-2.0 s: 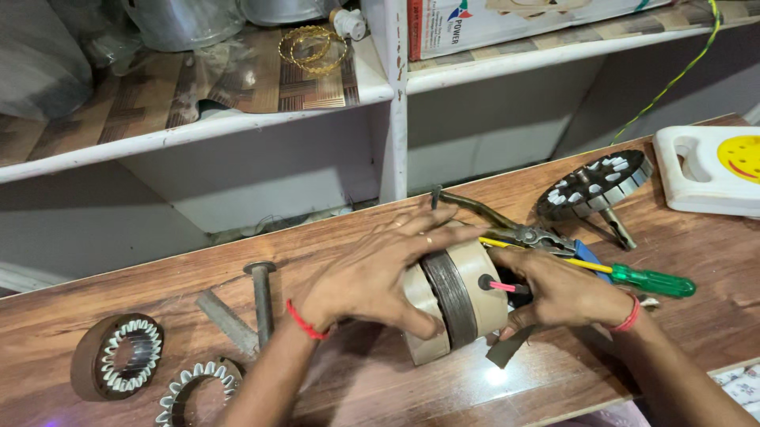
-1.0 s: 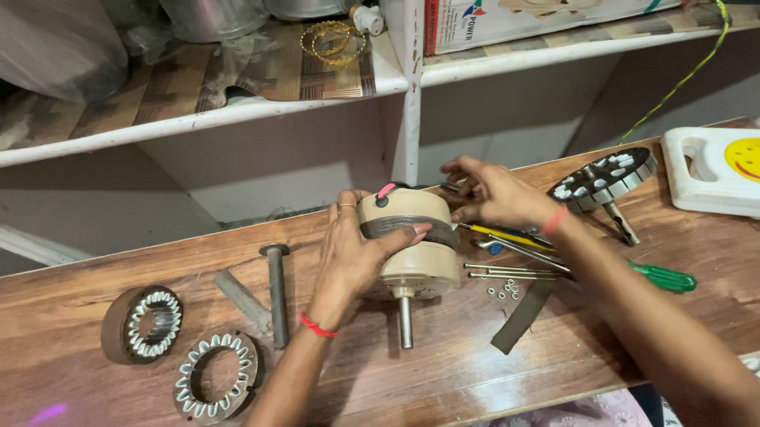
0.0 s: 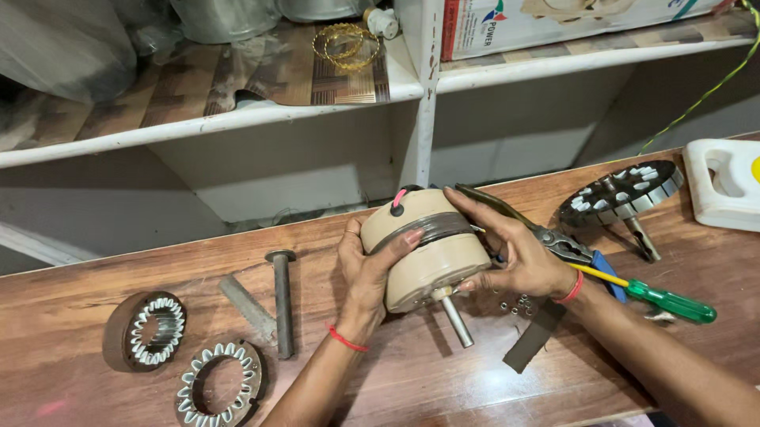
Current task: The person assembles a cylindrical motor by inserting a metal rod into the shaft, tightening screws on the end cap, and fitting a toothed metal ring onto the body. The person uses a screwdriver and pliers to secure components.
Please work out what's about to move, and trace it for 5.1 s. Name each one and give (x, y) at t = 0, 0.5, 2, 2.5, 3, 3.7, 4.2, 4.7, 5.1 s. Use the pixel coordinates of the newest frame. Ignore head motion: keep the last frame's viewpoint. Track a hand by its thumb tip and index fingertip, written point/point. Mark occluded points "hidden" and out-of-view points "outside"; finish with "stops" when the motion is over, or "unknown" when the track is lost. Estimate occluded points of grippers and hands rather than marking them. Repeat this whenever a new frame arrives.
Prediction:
beige cylindrical motor body with wire lead: (418, 232) (414, 236) (419, 229) (421, 227) (429, 222) (427, 217) (435, 217) stops
beige motor end cap: (437, 270) (440, 271) (442, 258) (446, 254) (448, 257) (456, 268) (456, 269) (461, 269) (462, 267)
left hand: (413, 234)/(389, 221) (422, 237)/(385, 230) (421, 205)/(407, 212) (420, 206)/(407, 214) (443, 220)/(424, 168) (437, 216)/(427, 177) (417, 203)/(426, 173) (420, 204)/(426, 174) (426, 203)/(428, 172)
right hand: (465, 290)/(451, 192) (464, 285)/(450, 197) (427, 311)/(445, 228) (424, 329)/(410, 299) (407, 312)/(481, 201) (423, 317)/(490, 220) (418, 319)/(493, 221) (475, 297)/(512, 197) (464, 284)/(496, 220)

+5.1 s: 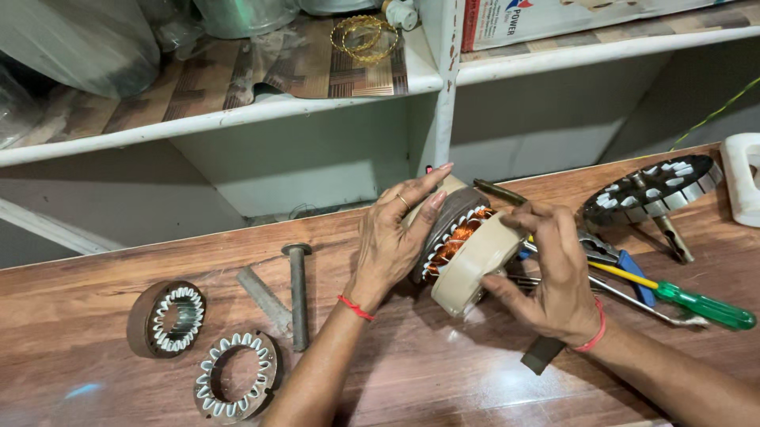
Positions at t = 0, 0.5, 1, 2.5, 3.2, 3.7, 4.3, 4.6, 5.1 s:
beige motor end cap: (477, 263) (475, 262) (480, 265) (473, 269) (469, 271) stops
left hand: (441, 198)/(444, 165) (439, 196)/(443, 167) (440, 198)/(444, 168) (426, 203)/(433, 178) (419, 206)/(426, 181) stops
right hand: (479, 281)/(514, 216) (499, 264)/(514, 221) (516, 233)/(519, 214) (457, 323)/(522, 201) (577, 208)/(524, 200) (559, 210)/(513, 226) (530, 252)/(509, 219) (515, 273)/(503, 233) (505, 264)/(508, 232)

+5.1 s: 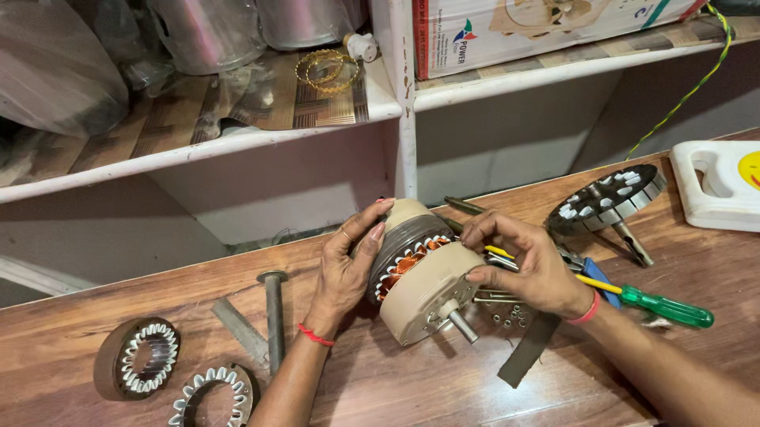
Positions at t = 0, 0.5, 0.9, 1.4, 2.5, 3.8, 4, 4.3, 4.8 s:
beige cylindrical motor body with wire lead: (410, 236) (409, 238) (411, 238) (415, 235) (418, 234) (401, 253) stops
beige motor end cap: (432, 292) (431, 292) (440, 287) (453, 270) (451, 275) (419, 308) (420, 307) (426, 308) (428, 303)
left hand: (380, 230)/(387, 205) (381, 232)/(388, 207) (391, 226)/(394, 200) (408, 206)/(409, 181) (421, 218)/(411, 183) (376, 284)/(371, 222) (376, 284)/(370, 221) (383, 297)/(377, 219) (399, 368)/(378, 218)
right hand: (470, 280)/(471, 248) (468, 281)/(466, 248) (474, 282)/(462, 237) (487, 258)/(469, 220) (483, 264)/(466, 218) (479, 322)/(456, 250) (480, 324)/(456, 252) (475, 336)/(455, 236) (449, 328)/(443, 217)

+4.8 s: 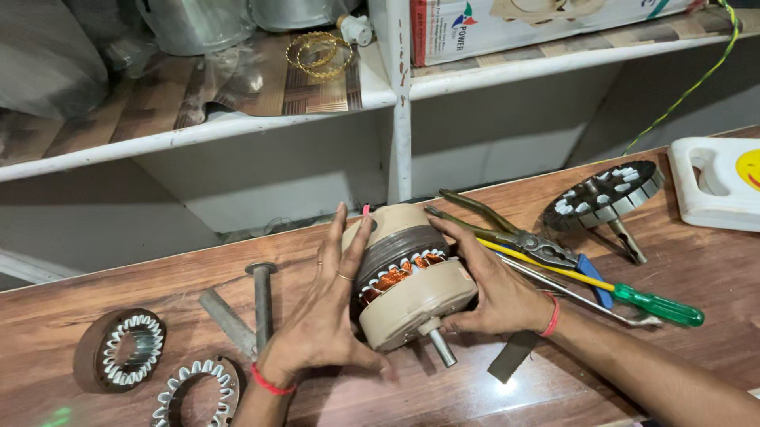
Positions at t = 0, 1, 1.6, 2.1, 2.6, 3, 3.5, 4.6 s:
beige motor end cap: (418, 304) (406, 285) (403, 287) (404, 286) (402, 286) (401, 287) (401, 291) (423, 285)
left hand: (387, 370)/(367, 215) (372, 340)/(377, 229) (393, 372)/(377, 230) (395, 364)/(371, 230) (404, 336)/(370, 233) (404, 345)/(372, 233) (403, 353)/(374, 233) (395, 236)/(392, 210)
right hand: (439, 329)/(436, 215) (429, 315)/(428, 213) (433, 305)/(428, 245) (444, 287)/(443, 242) (436, 293)/(435, 243) (439, 291)/(437, 242) (421, 315)/(428, 250) (403, 340)/(453, 220)

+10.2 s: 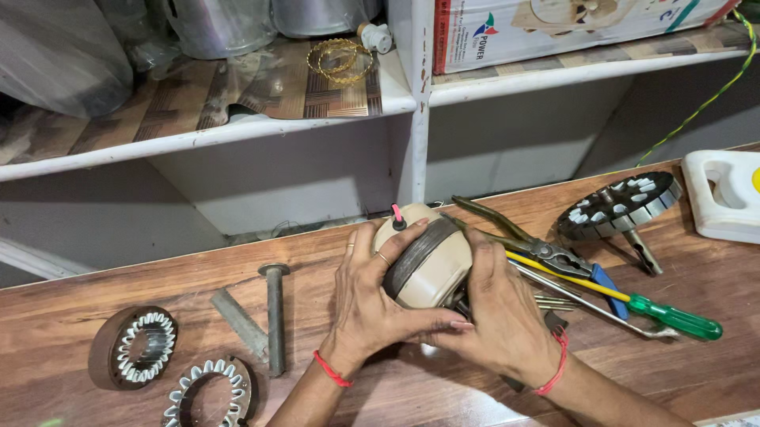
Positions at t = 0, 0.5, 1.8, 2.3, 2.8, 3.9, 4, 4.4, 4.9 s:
long thin metal bolt: hidden hidden hidden (510, 293) (507, 308) (479, 291) stops
left hand: (460, 326)/(421, 222) (444, 312)/(420, 226) (429, 309)/(405, 228) (434, 306)/(405, 228) stops
right hand: (425, 333)/(472, 225) (428, 327)/(469, 226) (504, 283)/(503, 267) (574, 336)/(579, 318) (559, 360)/(568, 347) (507, 312)/(505, 302) (506, 323)/(502, 309) (503, 320)/(500, 310) (500, 318)/(502, 311)

